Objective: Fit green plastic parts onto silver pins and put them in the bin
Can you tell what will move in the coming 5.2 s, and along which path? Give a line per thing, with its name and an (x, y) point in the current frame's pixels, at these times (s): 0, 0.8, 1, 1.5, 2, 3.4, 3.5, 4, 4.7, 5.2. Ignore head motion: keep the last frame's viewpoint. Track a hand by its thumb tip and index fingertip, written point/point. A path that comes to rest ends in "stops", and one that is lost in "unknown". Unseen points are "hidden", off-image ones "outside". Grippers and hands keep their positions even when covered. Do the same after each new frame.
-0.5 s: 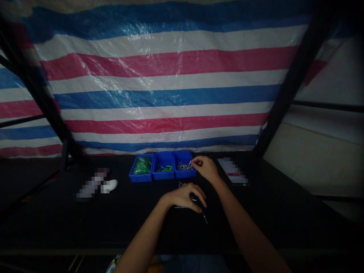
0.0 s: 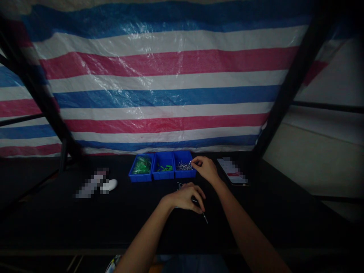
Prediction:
silver pin: (205, 217) (186, 168) (186, 168) (188, 167) (189, 167) hidden hidden hidden hidden hidden
left hand: (204, 216)/(207, 214) (187, 168)/(186, 167) (184, 166)/(184, 166) (186, 167)/(187, 168) (188, 167)/(191, 170) (190, 169)/(191, 171) (190, 169)/(191, 172) (190, 170)/(190, 171) (188, 170)/(188, 169) (187, 168)/(187, 168)
right hand: (193, 164)/(191, 164) (191, 160)/(190, 159) (190, 163)/(187, 162) (190, 162)/(187, 163) (190, 163)/(187, 164) (188, 164)/(188, 167) (189, 163)/(188, 165) (190, 164)/(186, 162) (187, 174)/(185, 171) (186, 175)/(185, 173)

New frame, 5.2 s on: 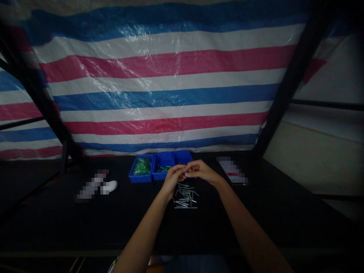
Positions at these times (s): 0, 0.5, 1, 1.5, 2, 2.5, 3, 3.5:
silver pin: (186, 168) (185, 168) (185, 168) (187, 165) (189, 164) (190, 163) (190, 164) (194, 157)
right hand: (186, 176)/(185, 173) (187, 175)/(184, 170) (188, 173)/(188, 171) (191, 165)/(190, 163) (191, 163)/(189, 161) (193, 162)/(190, 159) (192, 163)/(190, 161) (195, 158)/(194, 156)

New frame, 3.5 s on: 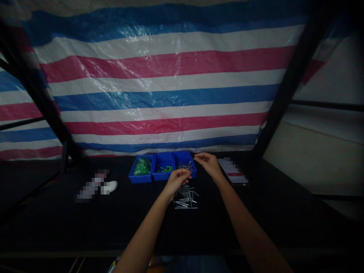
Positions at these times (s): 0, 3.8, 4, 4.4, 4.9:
silver pin: (194, 157) (188, 163) (190, 161) stops
right hand: (195, 158)/(194, 157) (188, 161)/(187, 163) (191, 158)/(190, 160) (192, 157)/(191, 158) (193, 156)/(192, 158)

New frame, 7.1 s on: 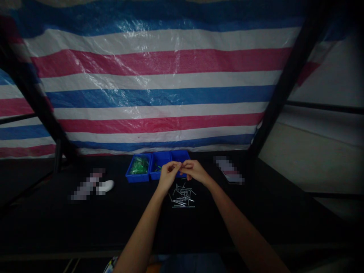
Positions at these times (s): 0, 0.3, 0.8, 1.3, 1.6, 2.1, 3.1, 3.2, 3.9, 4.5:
left hand: (182, 164)/(183, 167) (184, 166)/(184, 165) (187, 169)/(182, 167) (184, 168)/(181, 166) (178, 163)/(176, 161) (179, 164)/(179, 161) (111, 189)/(111, 181) (113, 188)/(114, 183) (117, 190)/(112, 184) (118, 187)/(113, 183)
right hand: (180, 169)/(182, 170) (182, 165)/(182, 164) (186, 161)/(185, 158) (187, 161)/(186, 160) (185, 164)/(184, 165) (180, 171)/(181, 171) (186, 167)/(187, 168) (186, 166)/(188, 167) (182, 174)/(183, 176) (185, 183)/(180, 179)

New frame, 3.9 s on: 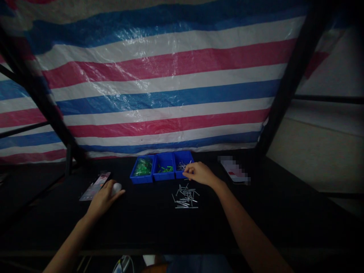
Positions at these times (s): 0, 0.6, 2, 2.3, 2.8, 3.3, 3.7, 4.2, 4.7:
white earbud case: (114, 189) (116, 190) (110, 196) (109, 196) stops
silver pin: (184, 172) hidden hidden hidden (188, 163) (183, 164) stops
left hand: (123, 191)/(117, 185) (123, 188)/(118, 184) (115, 192)/(112, 193) (125, 184)/(122, 179) (186, 165)/(186, 164) (181, 165)/(180, 164) (187, 169)/(186, 168) (186, 169)/(186, 168) (184, 168)/(183, 165)
right hand: (185, 174)/(186, 176) (188, 184)/(184, 180) (190, 181)/(187, 185) (184, 182)/(183, 183) (185, 166)/(184, 166) (188, 168)/(185, 166) (185, 167)/(184, 165) (185, 166)/(183, 164) (185, 167)/(184, 167)

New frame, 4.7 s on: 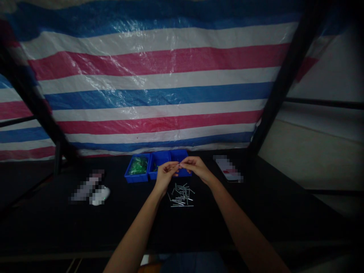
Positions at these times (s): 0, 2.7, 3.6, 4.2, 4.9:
white earbud: hidden (64, 197) (90, 198) hidden hidden
left hand: (180, 167)/(179, 164) (66, 206)/(66, 198) (93, 199)/(89, 197) (99, 201)/(92, 199) (93, 197)/(90, 197)
right hand: (181, 165)/(180, 166) (185, 160)/(181, 160) (184, 162)/(183, 159) (181, 165)/(180, 159) (182, 165)/(182, 163)

